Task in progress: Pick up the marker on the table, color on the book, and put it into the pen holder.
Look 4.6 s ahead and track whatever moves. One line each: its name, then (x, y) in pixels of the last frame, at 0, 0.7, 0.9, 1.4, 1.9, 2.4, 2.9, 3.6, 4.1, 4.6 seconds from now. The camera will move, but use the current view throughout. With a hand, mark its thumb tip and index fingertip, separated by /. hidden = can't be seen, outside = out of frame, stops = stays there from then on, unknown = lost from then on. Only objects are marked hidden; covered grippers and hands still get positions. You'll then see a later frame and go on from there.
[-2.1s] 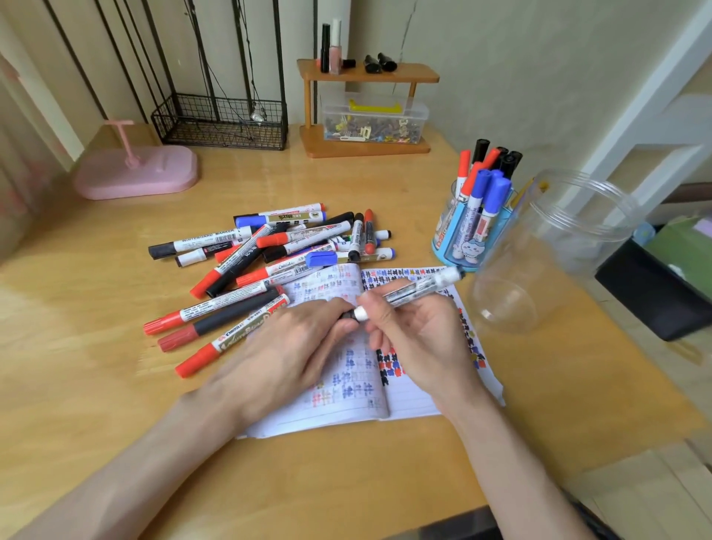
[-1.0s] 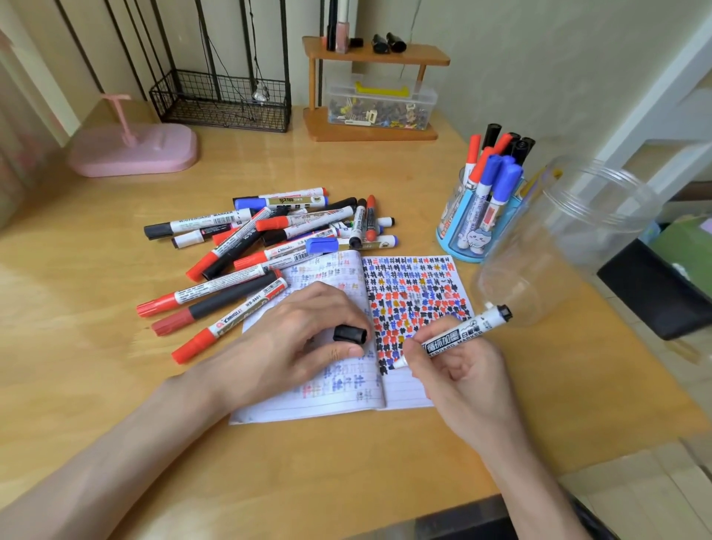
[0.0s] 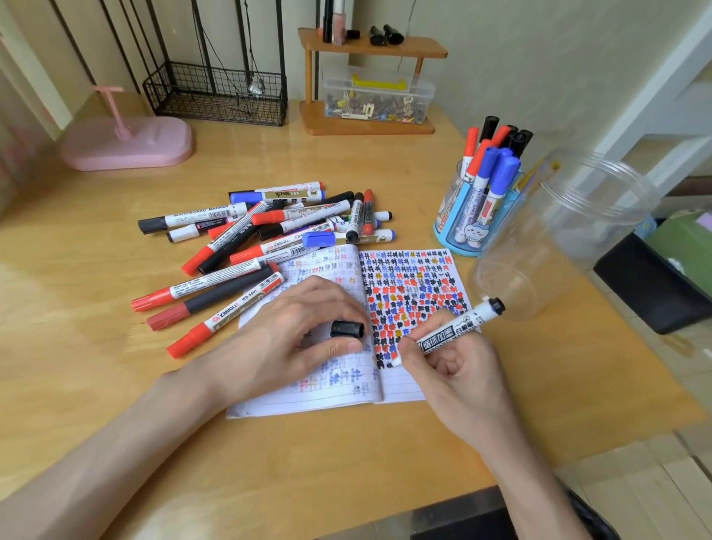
white marker with black cap and dark label: (451, 331) (456, 320) (432, 324) (431, 320) (540, 321) outside hidden hidden hidden hidden
white whiteboard marker with black cap: (355, 217) (355, 217) (355, 217) (355, 217) (355, 217) (355, 217) (355, 217) (355, 217) (354, 222) (357, 268)
left hand: (361, 341)/(365, 330) (363, 322)/(367, 316) (369, 328)/(373, 318) (382, 328)/(378, 321) (452, 363)/(447, 328) (602, 374)/(597, 367) (484, 281)/(483, 280) (316, 276)/(327, 267) (313, 276)/(323, 261) (332, 284)/(332, 275)
right hand: (401, 342)/(412, 350) (431, 309)/(420, 316) (407, 319)/(407, 322) (409, 322)/(401, 320) (562, 304)/(548, 300) outside (575, 367)/(601, 340) (351, 243)/(364, 212) (350, 239)/(350, 211) (381, 269)/(381, 248)

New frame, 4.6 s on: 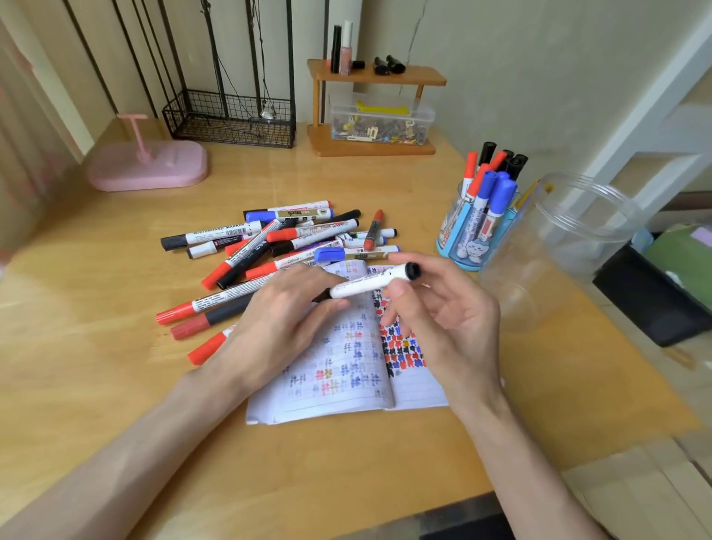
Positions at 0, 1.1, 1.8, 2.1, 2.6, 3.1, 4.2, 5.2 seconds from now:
white whiteboard marker with black cap: (367, 283) (407, 298) (451, 295) (461, 317) (468, 326) (467, 328) (457, 339) (428, 338)
left hand: (344, 298)/(343, 289) (363, 315)/(365, 334) (368, 329)/(372, 331) (377, 348)/(380, 339) (379, 350)/(384, 340) (380, 353)/(386, 341) (378, 346)/(381, 340) (378, 338)/(377, 328)
right hand: (392, 284)/(392, 265) (388, 298)/(380, 299) (412, 298)/(412, 304) (419, 324)/(421, 328) (426, 330)/(426, 336) (425, 338)/(430, 342) (416, 348)/(420, 355) (410, 334)/(398, 328)

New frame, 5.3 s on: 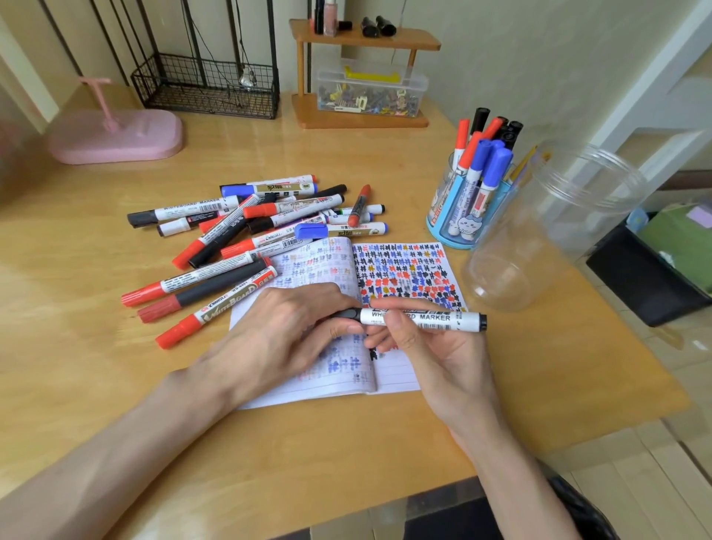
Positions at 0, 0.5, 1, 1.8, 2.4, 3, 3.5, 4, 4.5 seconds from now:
white whiteboard marker with black cap: (414, 320) (437, 305) (628, 369) hidden hidden hidden hidden hidden hidden
slim red-capped whiteboard marker: (189, 278) (189, 278) (189, 278) (189, 278) (189, 278) (223, 266) (257, 270) (386, 281) (411, 297)
left hand: (357, 317)/(358, 310) (390, 325)/(388, 318) (566, 407)/(544, 362) (608, 401)/(597, 370) (354, 275)/(352, 267) (261, 269)/(245, 243) (302, 269)/(293, 258) (351, 310)/(347, 282) (353, 306)/(355, 310)
right hand: (391, 315)/(379, 308) (478, 294)/(458, 290) (646, 346)/(630, 357) outside (440, 322)/(438, 312) (349, 294)/(354, 277) (321, 303)/(330, 277) (372, 280)/(364, 281) (386, 293)/(384, 301)

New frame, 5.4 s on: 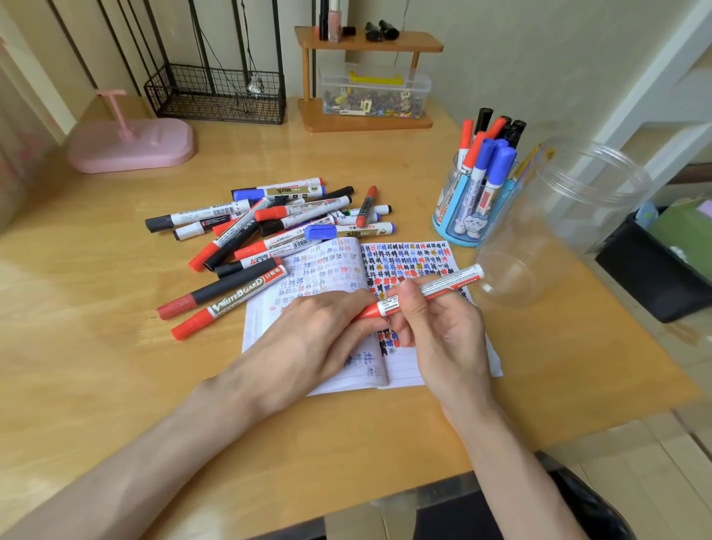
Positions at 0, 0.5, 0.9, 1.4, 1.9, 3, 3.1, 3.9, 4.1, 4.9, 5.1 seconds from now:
slim red-capped whiteboard marker: (421, 293) (414, 294) (416, 298) (422, 297) (418, 295) (467, 309) (460, 310) (454, 315) (449, 319) (475, 301) (472, 294)
left hand: (381, 313)/(375, 319) (383, 315)/(381, 326) (389, 316)/(386, 324) (384, 310)/(391, 332) (388, 319)/(390, 328) (363, 305)/(364, 315) (366, 309)/(366, 316) (359, 304)/(363, 315) (359, 305)/(363, 315) (356, 304)/(375, 281) (366, 312)/(361, 302)
right hand: (405, 283)/(396, 315) (408, 286)/(391, 292) (403, 284)/(395, 310) (409, 290)/(397, 301) (407, 285)/(394, 298) (435, 300)/(432, 302) (431, 301)/(432, 318) (421, 310)/(429, 323) (418, 316)/(424, 323) (447, 293)/(444, 297) (447, 284)/(443, 289)

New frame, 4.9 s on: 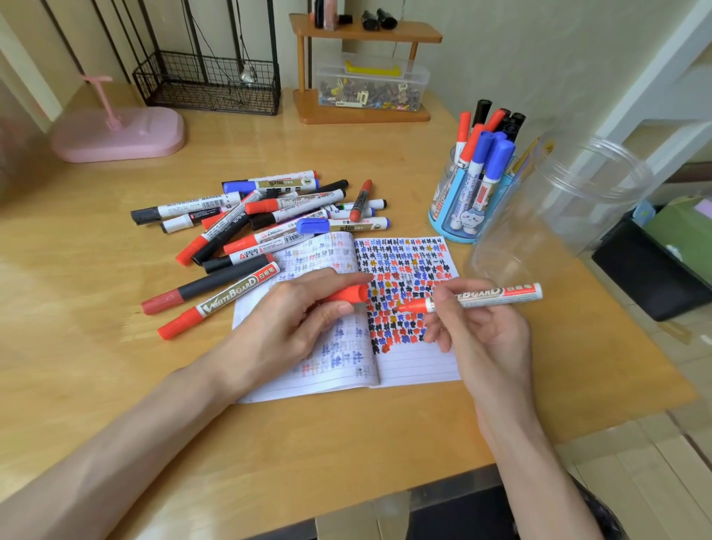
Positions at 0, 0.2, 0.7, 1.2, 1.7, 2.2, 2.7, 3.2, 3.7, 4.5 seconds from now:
slim red-capped whiteboard marker: (469, 298) (467, 291) (417, 301) (416, 301) (406, 279) (450, 230) (578, 100) (650, 120) (521, 240) (521, 240)
red-capped whiteboard marker with gold label: (219, 301) (219, 301) (219, 301) (219, 301) (219, 301) (219, 301) (219, 301) (219, 301) (219, 301) (241, 279)
left hand: (347, 300)/(368, 278) (357, 309)/(353, 298) (362, 314)/(360, 303) (364, 308)/(365, 303) (370, 290)/(362, 287) (452, 248)/(423, 224) (504, 160)/(488, 173) (356, 259)/(352, 254) (293, 276)/(297, 268) (274, 288)/(238, 287)
right hand: (442, 290)/(438, 295) (441, 282)/(437, 287) (397, 301)/(395, 296) (388, 305)/(392, 300) (421, 284)/(471, 227) (448, 236)/(452, 208) (593, 73)/(608, 75) (663, 99)/(681, 101) (588, 142)/(618, 128) (315, 282)/(327, 262)

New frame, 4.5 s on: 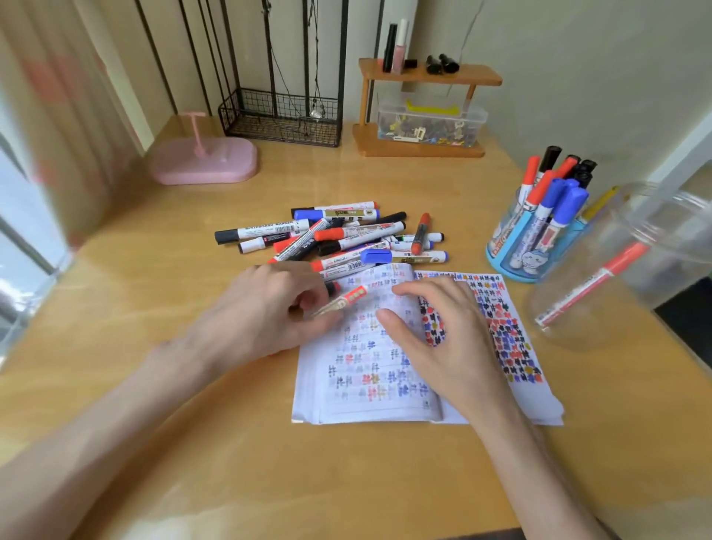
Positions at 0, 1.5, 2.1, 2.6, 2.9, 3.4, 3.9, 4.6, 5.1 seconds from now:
red-capped whiteboard marker with gold label: (328, 308) (524, 340) (527, 357) (523, 359) (521, 358) (529, 357) (548, 346) (490, 316) (483, 321)
left hand: (345, 315)/(310, 311) (395, 350)/(403, 325) (401, 352)/(401, 343) (399, 356)/(401, 343) (401, 354)/(401, 340) (396, 351)/(397, 347) (414, 345)/(419, 323) (439, 335)/(438, 321) (432, 332)/(433, 322)
right hand: (384, 313)/(394, 293) (492, 333)/(489, 339) (487, 356)/(492, 375) (478, 358)/(486, 370) (478, 362)/(484, 369) (482, 357)/(489, 368) (506, 340)/(501, 346) (461, 320)/(455, 312) (473, 315)/(458, 321)

